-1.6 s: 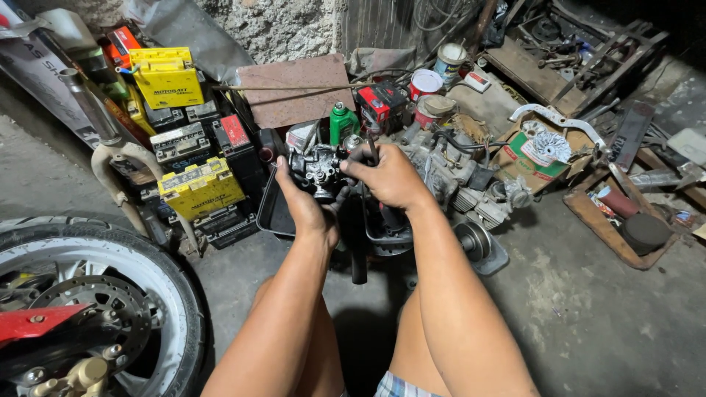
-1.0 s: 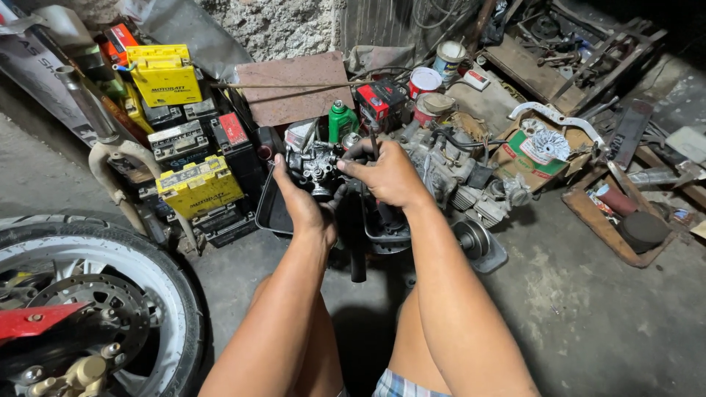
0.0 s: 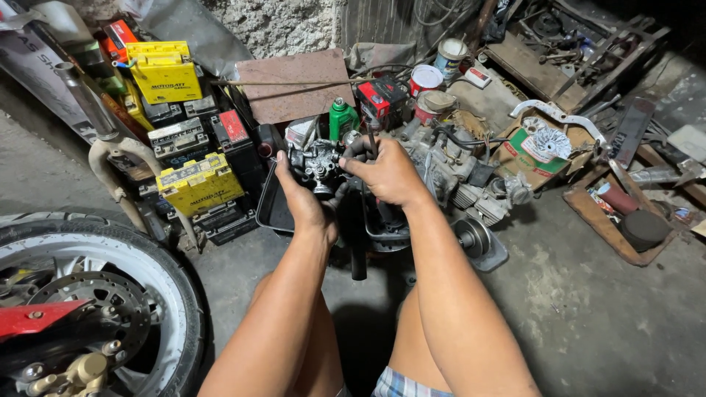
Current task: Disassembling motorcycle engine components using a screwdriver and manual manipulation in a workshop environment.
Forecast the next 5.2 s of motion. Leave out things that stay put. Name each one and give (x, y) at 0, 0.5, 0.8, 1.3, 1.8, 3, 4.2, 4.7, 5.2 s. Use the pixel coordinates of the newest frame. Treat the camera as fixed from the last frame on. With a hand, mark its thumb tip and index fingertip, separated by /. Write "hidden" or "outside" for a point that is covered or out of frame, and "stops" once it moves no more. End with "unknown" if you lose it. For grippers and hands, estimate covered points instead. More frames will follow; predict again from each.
dark-handled screwdriver: (379, 174) (380, 175) (379, 174) (381, 175) (382, 174) (386, 172) (384, 169) (387, 167) (395, 170)
right hand: (342, 161)/(343, 155) (345, 160)/(344, 158) (345, 161)/(346, 158) (349, 153)/(344, 156) (349, 157)/(344, 154) (355, 149)/(355, 149) (354, 143)/(354, 142) (357, 140)/(356, 140) (366, 146)/(366, 140)

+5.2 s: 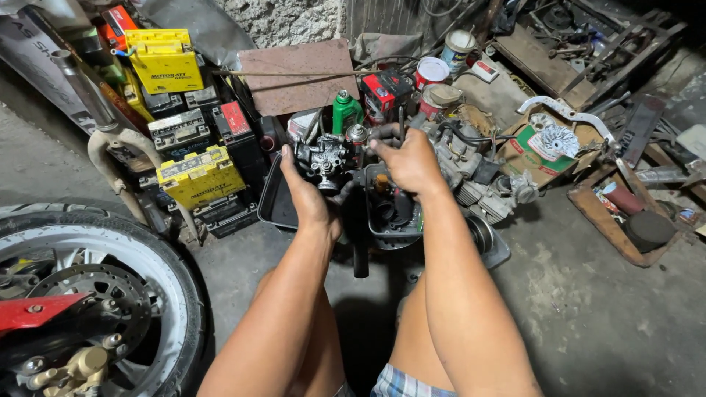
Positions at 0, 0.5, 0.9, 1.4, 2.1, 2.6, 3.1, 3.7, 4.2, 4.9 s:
metal carburetor: (324, 159) (325, 158) (323, 158) (328, 156) (321, 156) (324, 156) (278, 144) (244, 146) (252, 163) (269, 160)
dark-handled screwdriver: (402, 169) (413, 177) (405, 182) (400, 211) (425, 172) (405, 189) (402, 191) (386, 203) stops
dark green rag: hidden hidden hidden hidden hidden hidden (339, 213) (339, 213) (334, 228) (336, 199)
left hand: (282, 136)/(314, 142) (285, 133)/(315, 139) (281, 134)/(312, 140) (290, 131)/(310, 145) (327, 143)/(303, 161) (326, 139)/(313, 158) (273, 121)/(273, 141) (226, 117)/(253, 138) (277, 158)/(242, 154) (271, 148)/(257, 164)
right hand: (372, 142)/(372, 136) (387, 166)/(391, 165) (397, 149)/(390, 160) (388, 195)/(387, 206) (429, 150)/(425, 150) (405, 170)/(412, 170) (399, 174)/(412, 174) (386, 144)/(409, 132) (329, 214)/(341, 207) (332, 216)/(334, 206)

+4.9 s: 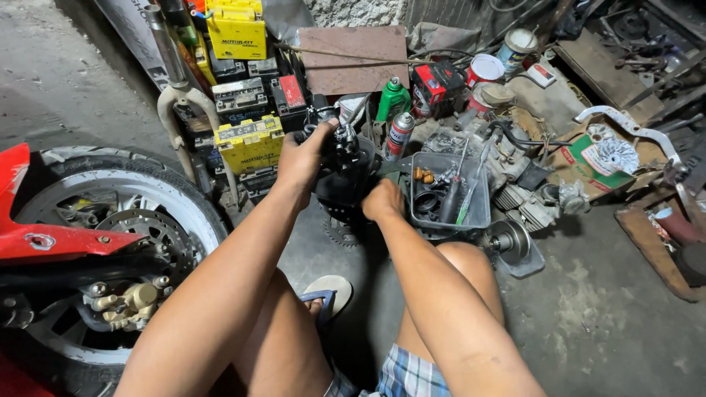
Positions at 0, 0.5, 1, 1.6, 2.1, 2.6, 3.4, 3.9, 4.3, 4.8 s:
metal carburetor: (331, 132) (336, 133) (335, 137) (335, 136) (340, 137) (330, 136) (332, 135) (332, 134) (338, 134) (345, 135)
thin cleaning brush: (472, 189) (472, 189) (472, 189) (472, 189) (472, 189) (472, 189) (472, 189) (472, 189) (472, 189) (475, 171)
dark green rag: (392, 179) (389, 184) (389, 193) (387, 194) (393, 197) stops
left hand: (338, 119)/(316, 135) (337, 120)/(314, 139) (327, 119)/(308, 139) (325, 116)/(310, 138) (334, 114)/(313, 138) (318, 115)/(306, 138) (320, 114)/(306, 135) (319, 114)/(310, 136) (329, 116)/(314, 131) (344, 106)/(330, 124)
right hand: (375, 199)/(377, 189) (365, 202)/(388, 181) (374, 200)/(396, 181) (373, 197)/(398, 174) (367, 205)/(393, 172) (369, 199)/(385, 173) (368, 193)/(383, 174) (404, 163)/(406, 163) (474, 161)/(495, 158) (465, 184)/(485, 182)

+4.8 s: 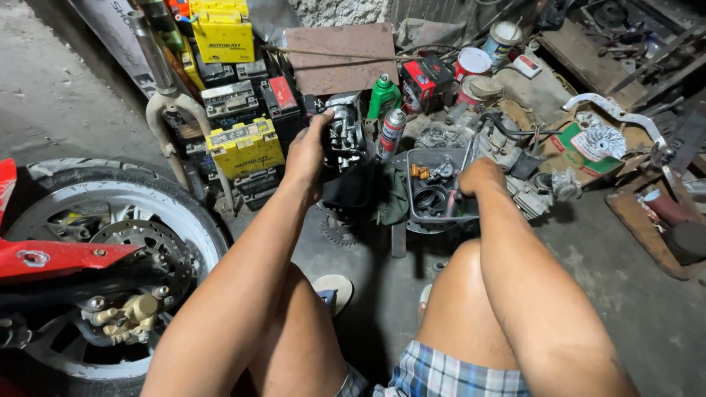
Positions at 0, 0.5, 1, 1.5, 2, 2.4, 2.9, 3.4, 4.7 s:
metal carburetor: (340, 135) (331, 132) (334, 130) (337, 135) (337, 135) (331, 137) (331, 144) (331, 126) (318, 147)
thin cleaning brush: (472, 163) (471, 160) (471, 158) (468, 154) (403, 147) (370, 168) (374, 173) (370, 163) (382, 148)
left hand: (338, 105)/(324, 124) (317, 113)/(312, 131) (323, 114)/(315, 133) (330, 115)/(307, 137) (335, 116)/(306, 141) (332, 116)/(303, 141) (317, 119)/(301, 142) (336, 103)/(317, 134) (344, 131)/(304, 140)
right hand: (459, 177)/(478, 174) (459, 175)/(470, 179) (456, 179)/(465, 181) (459, 172)/(465, 162) (406, 163)/(415, 141) (380, 177)/(376, 166) (380, 179)/(385, 176) (381, 174)/(383, 165) (394, 163)/(394, 161)

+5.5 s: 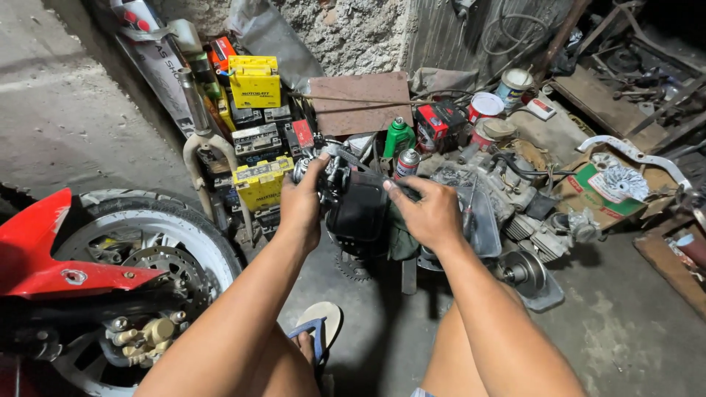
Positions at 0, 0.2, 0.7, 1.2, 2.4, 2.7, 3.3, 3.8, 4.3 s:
metal carburetor: (321, 178) (328, 177) (338, 178) (341, 176) (326, 171) (332, 176) stops
left hand: (334, 151)/(304, 174) (344, 163)/(314, 175) (361, 160)/(329, 171) (357, 165)/(327, 171) (347, 157)/(321, 169) (352, 164)/(324, 171) (351, 157)/(326, 168) (352, 159)/(325, 170) (348, 162)/(324, 173)

